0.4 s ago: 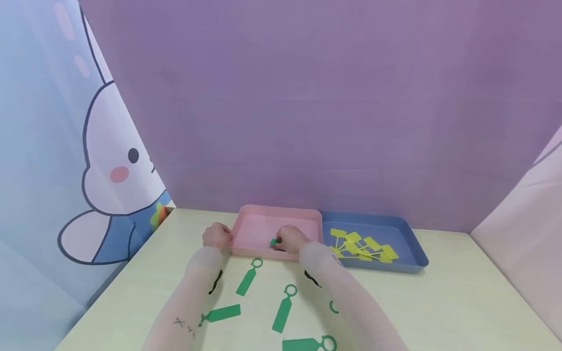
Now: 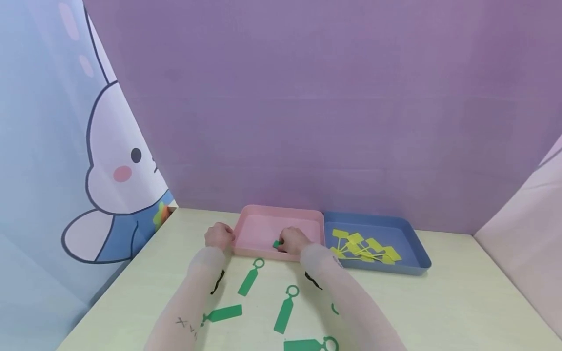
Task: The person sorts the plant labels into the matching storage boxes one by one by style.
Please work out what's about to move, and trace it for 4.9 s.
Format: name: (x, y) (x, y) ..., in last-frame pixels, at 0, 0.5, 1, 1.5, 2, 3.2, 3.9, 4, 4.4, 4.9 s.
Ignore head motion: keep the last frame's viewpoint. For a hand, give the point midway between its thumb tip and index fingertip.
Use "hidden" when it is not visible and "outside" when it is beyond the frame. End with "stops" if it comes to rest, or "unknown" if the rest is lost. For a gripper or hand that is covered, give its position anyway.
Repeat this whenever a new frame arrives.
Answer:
green ring-top plant label: (334, 307) (334, 307) (334, 307) (334, 307) (334, 307) (334, 307) (347, 295) (348, 295) (349, 295) (344, 294)
right hand: (276, 250) (276, 251) (278, 245) (285, 241) (300, 247) (333, 285) (335, 291) stops

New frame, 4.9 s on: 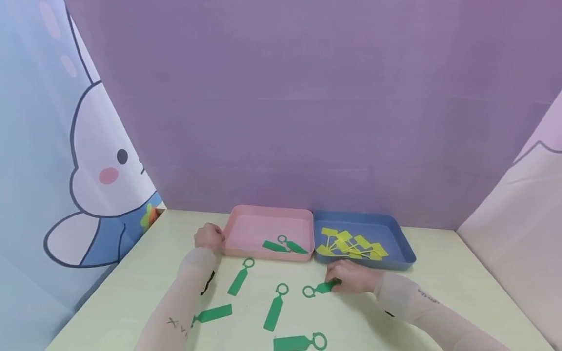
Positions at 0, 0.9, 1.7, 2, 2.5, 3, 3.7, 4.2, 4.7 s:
green ring-top plant label: (324, 288) (310, 260) (292, 224) (290, 227) (292, 228) (292, 230) stops
right hand: (328, 290) (314, 265) (292, 230) (292, 235) stops

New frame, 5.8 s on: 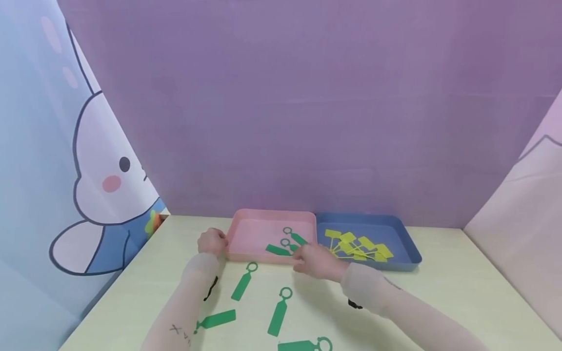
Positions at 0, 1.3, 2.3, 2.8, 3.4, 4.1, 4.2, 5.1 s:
green ring-top plant label: (300, 346) (291, 347) (290, 349) (290, 349) (292, 336) (289, 266) (288, 260) (270, 239)
right hand: (290, 267) outside outside outside (287, 342) (285, 273) (284, 267) (266, 246)

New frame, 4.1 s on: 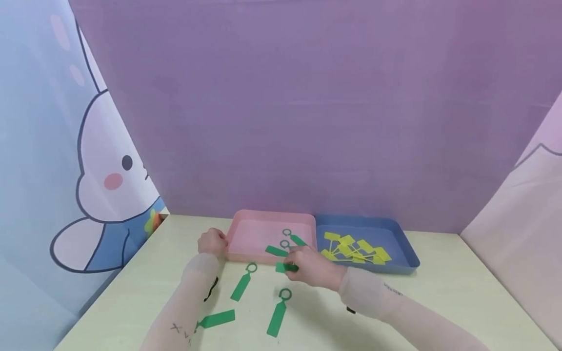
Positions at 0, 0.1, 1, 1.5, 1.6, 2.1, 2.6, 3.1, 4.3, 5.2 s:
green ring-top plant label: (288, 267) (288, 261) (270, 240) (269, 238) (268, 238) (273, 241) (274, 243) (274, 244) (284, 247) (284, 247)
right hand: (284, 273) (284, 268) (265, 247) (266, 245) (266, 245) (271, 248) (273, 248) (274, 248) (274, 249) (272, 306)

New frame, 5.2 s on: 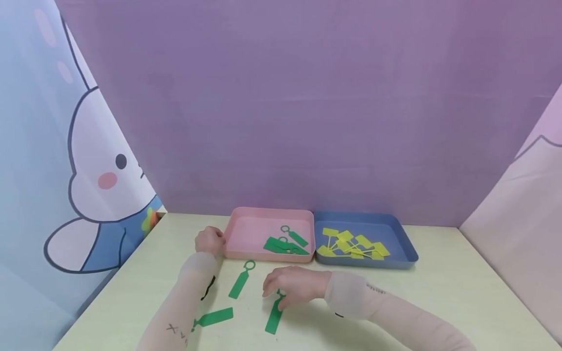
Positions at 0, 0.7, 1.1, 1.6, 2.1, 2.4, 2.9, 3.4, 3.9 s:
right hand: (269, 304) (267, 322) (268, 327) (270, 327) (271, 328) (271, 327) (271, 328) (274, 326) (273, 308)

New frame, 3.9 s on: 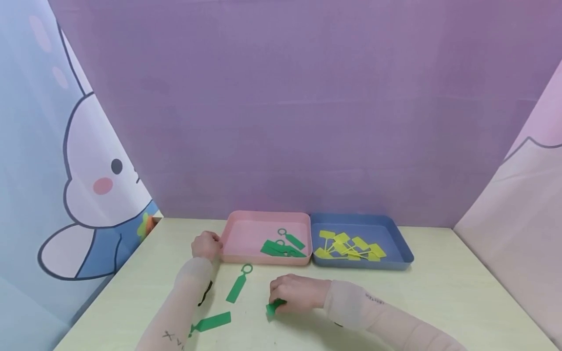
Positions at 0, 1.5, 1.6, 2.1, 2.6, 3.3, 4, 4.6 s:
green ring-top plant label: (274, 307) (274, 236) (275, 234) (281, 228) (287, 228) (287, 226) hidden hidden
right hand: (272, 311) (270, 240) (271, 238) (277, 234) (285, 235) (285, 230) (289, 230) (290, 231)

